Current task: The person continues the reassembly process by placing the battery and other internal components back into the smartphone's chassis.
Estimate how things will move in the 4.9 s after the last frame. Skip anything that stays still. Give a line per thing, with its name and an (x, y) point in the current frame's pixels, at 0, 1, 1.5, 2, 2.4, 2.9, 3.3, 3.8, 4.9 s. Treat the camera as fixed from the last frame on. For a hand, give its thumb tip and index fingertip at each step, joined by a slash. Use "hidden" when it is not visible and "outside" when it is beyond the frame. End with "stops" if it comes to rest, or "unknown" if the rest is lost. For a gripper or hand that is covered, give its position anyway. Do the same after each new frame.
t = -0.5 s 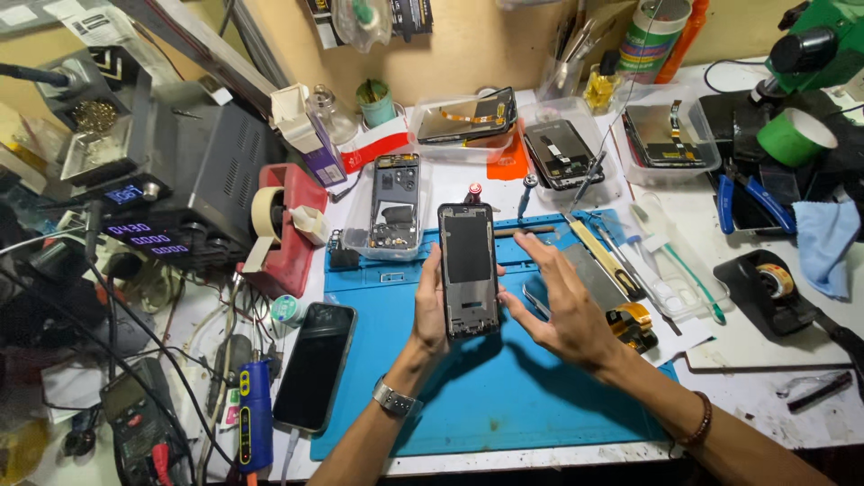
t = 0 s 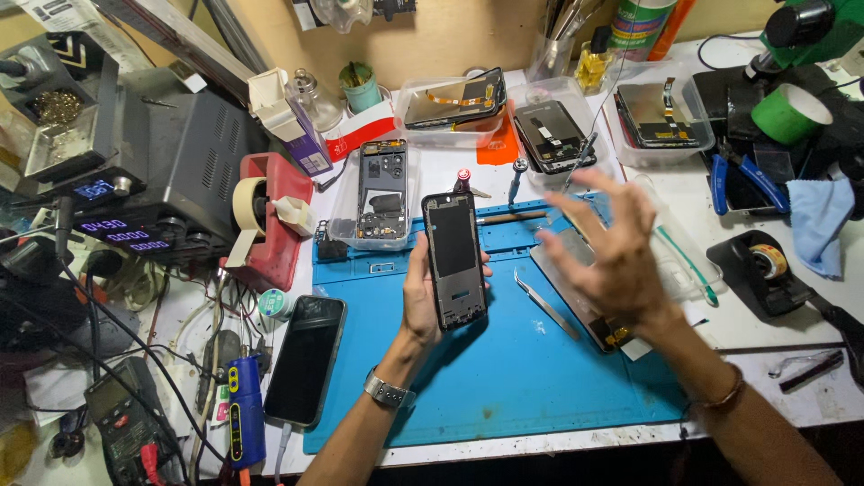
black and gray smartphone chassis: (455, 259) (462, 263) (460, 262) (445, 258) (448, 257) (458, 258) (469, 254) (455, 248) (479, 244)
silver-backed phone display with orange flex cable: (582, 286) (583, 283) (580, 279) (576, 279) (571, 241) (569, 229) (573, 223) (556, 232) (613, 211)
left hand: (426, 243)/(480, 250) (439, 246)/(480, 246) (437, 247)/(480, 244) (410, 238)/(472, 239) (411, 244)/(468, 238) (424, 247)/(469, 231) (446, 260)/(467, 228) (433, 262)/(449, 217) (453, 265)/(453, 225)
right hand: (544, 243)/(548, 207) (571, 298)/(580, 236) (567, 241)/(571, 213) (572, 281)/(565, 268) (597, 229)/(582, 214) (569, 257)/(582, 196) (562, 267)/(598, 200) (537, 280)/(576, 206) (577, 253)/(635, 200)

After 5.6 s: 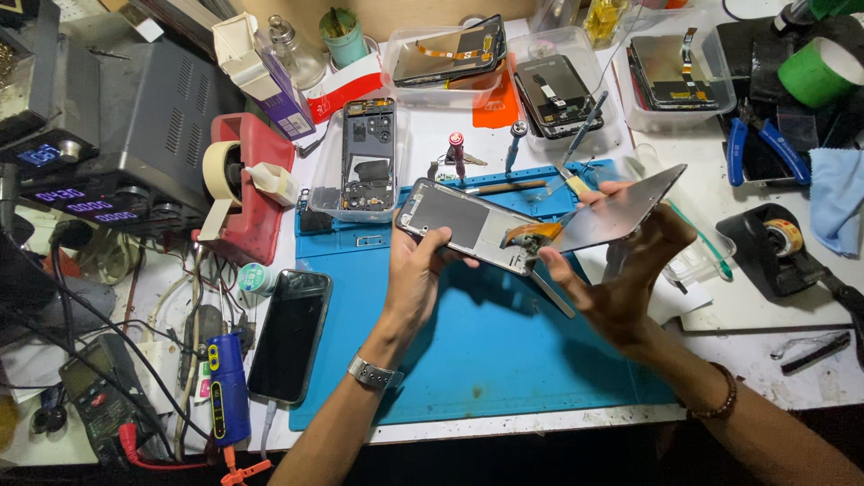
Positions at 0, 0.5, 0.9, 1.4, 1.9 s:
black and gray smartphone chassis: (471, 227) (484, 241) (475, 235) (449, 236) (463, 244)
silver-backed phone display with orange flex cable: (613, 213) (584, 231) (686, 181) (597, 257) (589, 277)
left hand: (451, 236)/(429, 210) (484, 247)/(458, 223) (458, 237)/(435, 209) (428, 220)/(429, 207) (440, 223)/(445, 217)
right hand: (539, 256)/(646, 207) (535, 282)/(614, 225) (682, 218)/(701, 154) (595, 232)/(595, 235) (574, 238)/(581, 244)

